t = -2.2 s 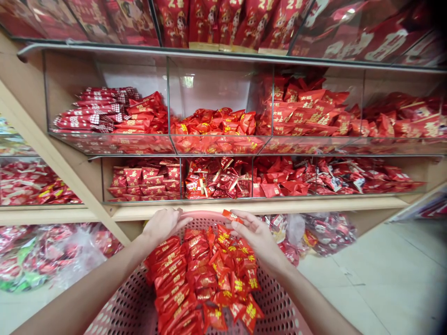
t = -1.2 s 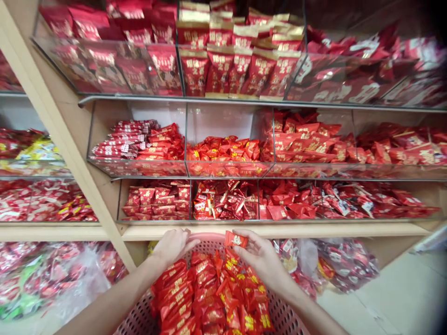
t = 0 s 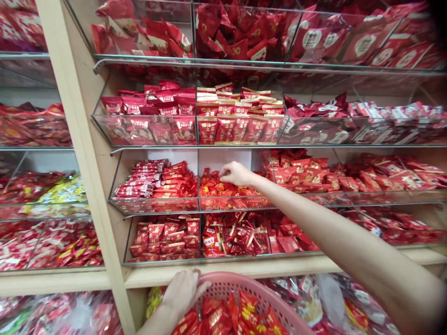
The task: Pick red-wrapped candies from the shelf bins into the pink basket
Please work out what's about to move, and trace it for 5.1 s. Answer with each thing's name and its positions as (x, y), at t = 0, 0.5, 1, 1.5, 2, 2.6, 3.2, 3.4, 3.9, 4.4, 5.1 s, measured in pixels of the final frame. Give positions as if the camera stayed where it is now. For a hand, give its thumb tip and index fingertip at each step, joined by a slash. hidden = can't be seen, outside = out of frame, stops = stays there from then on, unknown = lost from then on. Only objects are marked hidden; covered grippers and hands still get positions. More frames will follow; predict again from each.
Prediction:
pink plastic basket: (223, 311) (226, 314) (226, 314) (228, 313) (231, 334) outside outside outside outside outside (232, 334)
red candy with yellow lettering: hidden hidden hidden (241, 171) (250, 223) (276, 331) outside hidden hidden hidden hidden
right hand: (222, 179)/(219, 178) (233, 199)/(226, 191) (231, 199)/(226, 190) (245, 168)/(240, 167) (252, 216)/(246, 221) outside/(268, 329) outside outside outside (238, 191)/(239, 193) (226, 205)/(237, 201)

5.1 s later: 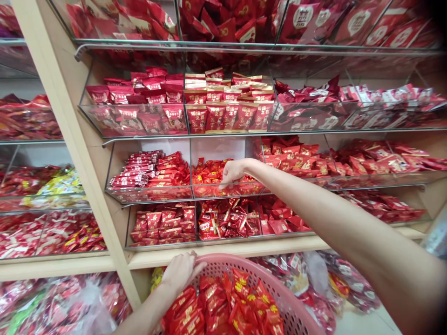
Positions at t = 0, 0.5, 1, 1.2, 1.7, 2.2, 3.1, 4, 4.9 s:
pink plastic basket: (225, 302) (226, 301) (225, 301) (226, 300) (226, 300) (226, 297) (225, 298) (226, 297) (234, 333)
red candy with yellow lettering: hidden hidden hidden hidden hidden hidden hidden (230, 174) (260, 295)
right hand: (218, 192)/(228, 188) (220, 188)/(225, 189) (223, 187)/(226, 189) (223, 187)/(225, 189) (222, 188)/(228, 188) (223, 178)/(231, 180) (227, 175)/(220, 178) (231, 166)/(235, 170) (259, 284)/(261, 291)

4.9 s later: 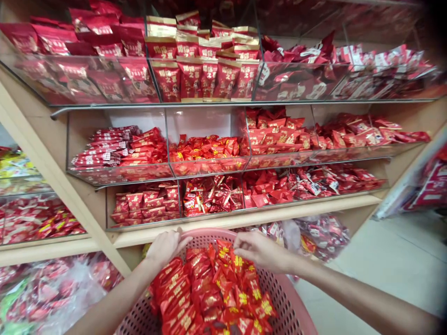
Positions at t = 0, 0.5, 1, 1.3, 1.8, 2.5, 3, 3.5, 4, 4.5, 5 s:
pink plastic basket: (215, 290) (218, 292) (215, 289) (213, 282) (211, 274) (207, 268) (208, 268) (209, 275) (211, 300) stops
red candy with yellow lettering: (237, 260) (250, 283) (252, 289) (253, 289) hidden hidden hidden hidden hidden hidden hidden
red candy with yellow lettering: hidden hidden hidden hidden hidden hidden hidden (189, 147) (210, 265) (225, 294) hidden
right hand: (236, 251)/(238, 256) (252, 274)/(252, 282) (258, 276)/(258, 282) (258, 275)/(255, 278) (239, 227)/(242, 231) (185, 162)/(183, 161) (186, 156)/(187, 157) (193, 139)/(194, 139) (216, 256)/(214, 262) (229, 291)/(228, 300) (254, 286)/(257, 301)

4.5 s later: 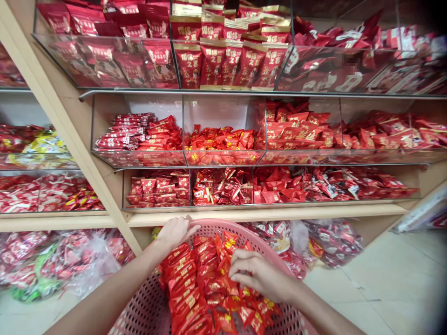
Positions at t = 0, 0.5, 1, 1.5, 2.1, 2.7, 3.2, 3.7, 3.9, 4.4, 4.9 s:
pink plastic basket: (213, 286) (213, 285) (213, 284) (212, 275) (214, 261) (211, 246) (210, 246) (211, 247) (211, 247) (214, 269) (216, 280)
red candy with yellow lettering: hidden hidden hidden hidden hidden hidden hidden (209, 144) (210, 138) (221, 153) (247, 255)
right hand: (233, 278)/(232, 285) (258, 276)/(260, 291) (262, 283)/(270, 293) (257, 287)/(256, 288) (269, 191)/(232, 203) (205, 138)/(206, 136) (209, 149)/(207, 139) (212, 135)/(212, 140) (215, 130)/(215, 135) (232, 148)/(232, 155) (256, 246)/(256, 253)

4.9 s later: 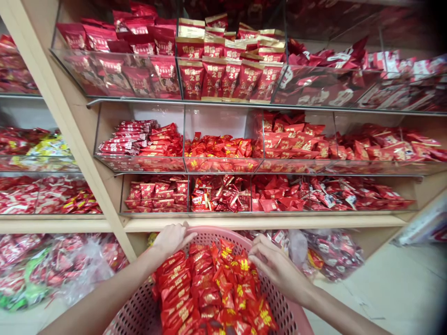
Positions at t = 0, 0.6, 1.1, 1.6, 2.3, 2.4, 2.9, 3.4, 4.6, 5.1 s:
pink plastic basket: (211, 290) (210, 287) (209, 278) (208, 264) (210, 267) (210, 268) (211, 296) (206, 308) stops
red candy with yellow lettering: hidden hidden hidden hidden hidden (193, 162) (237, 154) (233, 302) (214, 319) (217, 309)
right hand: (252, 255)/(252, 263) (247, 260)/(247, 268) (248, 253)/(247, 260) (208, 152)/(204, 151) (197, 160)/(195, 160) (197, 157)/(197, 158) (243, 158)/(243, 159) (240, 296)/(242, 304) (223, 306)/(226, 317) (228, 306)/(228, 314)

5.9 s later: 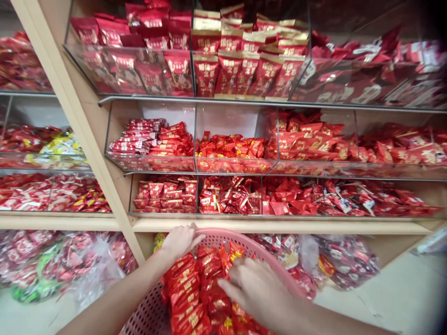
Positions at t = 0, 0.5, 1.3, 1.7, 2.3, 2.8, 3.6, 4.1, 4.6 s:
pink plastic basket: (218, 290) (218, 269) (219, 264) (218, 264) (218, 263) (223, 281) (223, 299) (222, 300) (220, 283)
red candy with yellow lettering: hidden hidden hidden hidden (216, 144) (234, 205) (231, 283) hidden hidden
right hand: (223, 279)/(234, 290) (210, 148)/(212, 147) (205, 150)/(213, 143) (210, 152)/(213, 146) (223, 135)/(222, 142) (245, 190)/(245, 201) (238, 295)/(243, 303) (236, 300)/(238, 297) (236, 318)/(230, 288)

